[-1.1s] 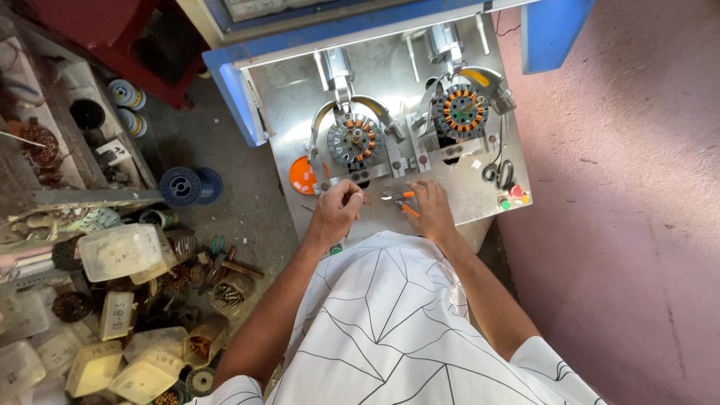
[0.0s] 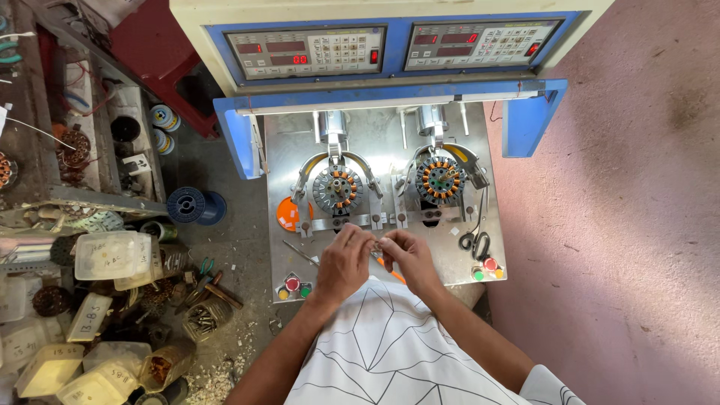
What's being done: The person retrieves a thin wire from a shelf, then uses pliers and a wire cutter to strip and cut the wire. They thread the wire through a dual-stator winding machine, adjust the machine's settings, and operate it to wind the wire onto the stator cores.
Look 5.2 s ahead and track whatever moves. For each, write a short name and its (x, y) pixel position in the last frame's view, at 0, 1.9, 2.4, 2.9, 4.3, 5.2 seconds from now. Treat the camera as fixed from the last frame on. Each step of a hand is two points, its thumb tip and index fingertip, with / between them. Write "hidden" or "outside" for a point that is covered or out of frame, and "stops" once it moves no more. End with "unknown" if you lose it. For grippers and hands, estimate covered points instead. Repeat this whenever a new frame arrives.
left hand: (370, 241)/(369, 240) (332, 221)/(331, 219) (333, 224)/(330, 214) (336, 217)/(335, 206) (333, 211)/(325, 205) (342, 176)/(338, 176)
right hand: (384, 244)/(382, 244) (406, 19)/(403, 10) (350, 215)/(349, 208) (338, 213)/(338, 200) (340, 198)/(339, 193) (356, 208)/(357, 206)

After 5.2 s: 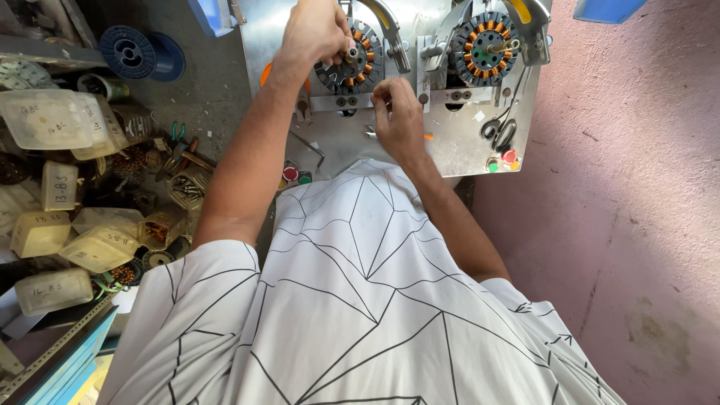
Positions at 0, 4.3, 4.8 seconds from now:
left hand: (351, 38)/(347, 38) (395, 200)/(385, 196) (393, 201)/(385, 196)

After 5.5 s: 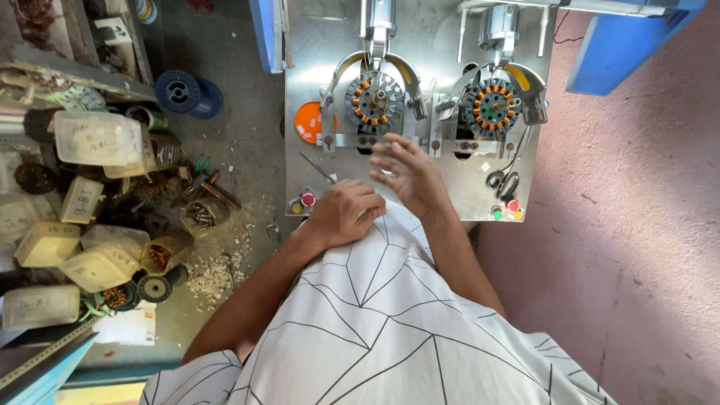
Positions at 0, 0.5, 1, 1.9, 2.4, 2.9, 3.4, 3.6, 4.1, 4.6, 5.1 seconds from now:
orange-handled cutting pliers: (394, 179) (394, 179) (394, 179) (394, 179) (394, 179) (394, 179) (394, 179) (394, 179) (409, 181) (425, 180) (442, 185)
large dark hex key: (318, 168) (318, 168) (318, 168) (318, 168) (318, 168) (318, 168) (318, 168) (318, 168) (320, 169) (308, 154) (282, 98)
left hand: (383, 212)/(380, 210) (324, 198)/(303, 189) (322, 209)/(310, 192) (321, 210)/(310, 194) (310, 201)/(304, 189) (306, 202)/(305, 190) (309, 201)/(301, 192) (310, 199)/(305, 182) (337, 190)/(340, 184) (312, 158)/(308, 151) (286, 95)/(281, 91)
right hand: (396, 144)/(389, 135) (398, 167)/(389, 166) (391, 171)/(383, 171) (366, 168)/(369, 164) (372, 161)/(386, 146) (370, 136)/(398, 112) (368, 129)/(396, 103) (386, 150)/(403, 125) (407, 196)/(417, 168) (418, 203)/(430, 177) (436, 204)/(451, 180)

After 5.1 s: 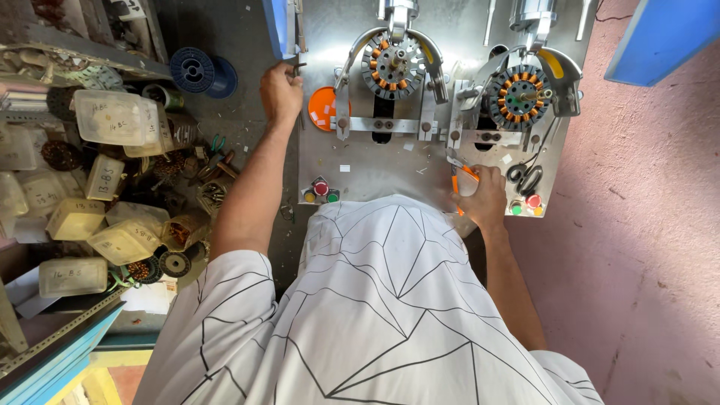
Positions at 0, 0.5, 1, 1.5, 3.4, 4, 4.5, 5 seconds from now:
large dark hex key: (296, 81) (320, 83) stops
small silver hex key: hidden hidden hidden (334, 22) (369, 163) (411, 149) (422, 138) (407, 135)
left hand: (300, 78)/(295, 73) (328, 54)/(314, 43) (347, 6)/outside (321, 44)/(325, 37) (355, 171)/(356, 167) (400, 154)/(401, 151) (411, 145)/(413, 143) (405, 136)/(403, 130)

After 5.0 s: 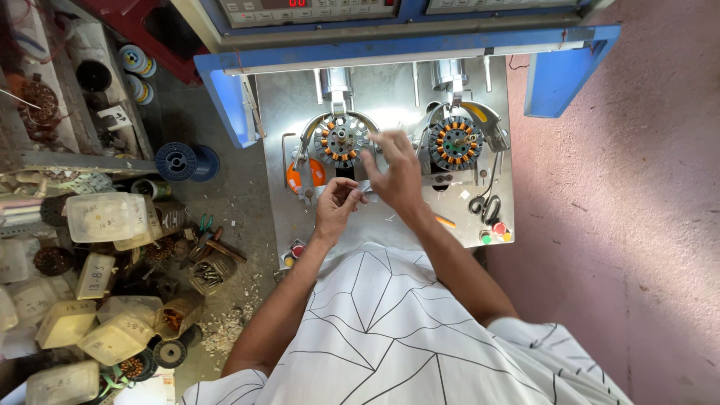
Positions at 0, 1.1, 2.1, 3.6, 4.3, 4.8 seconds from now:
small silver hex key: (361, 191) (373, 107) hidden hidden (320, 118) (318, 118)
left hand: (359, 192)/(357, 187) (354, 159)/(339, 145) (324, 145)/(337, 142) (320, 142)/(331, 129) (321, 134)/(332, 126) (322, 132)/(332, 125)
right hand: (366, 150)/(370, 133) (381, 93)/(382, 89) (319, 119)/(296, 110) (303, 118)/(301, 110) stops

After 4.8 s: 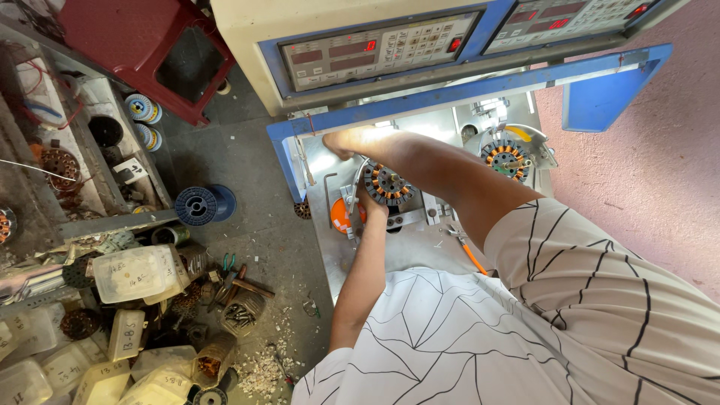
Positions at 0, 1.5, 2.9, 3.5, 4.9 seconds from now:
left hand: (361, 170)/(370, 160) (361, 168)/(370, 161) (423, 190)/(360, 182) stops
right hand: (343, 155)/(341, 151) (341, 157)/(342, 156) (457, 154)/(450, 147) (384, 131)/(387, 121) (379, 133)/(386, 123)

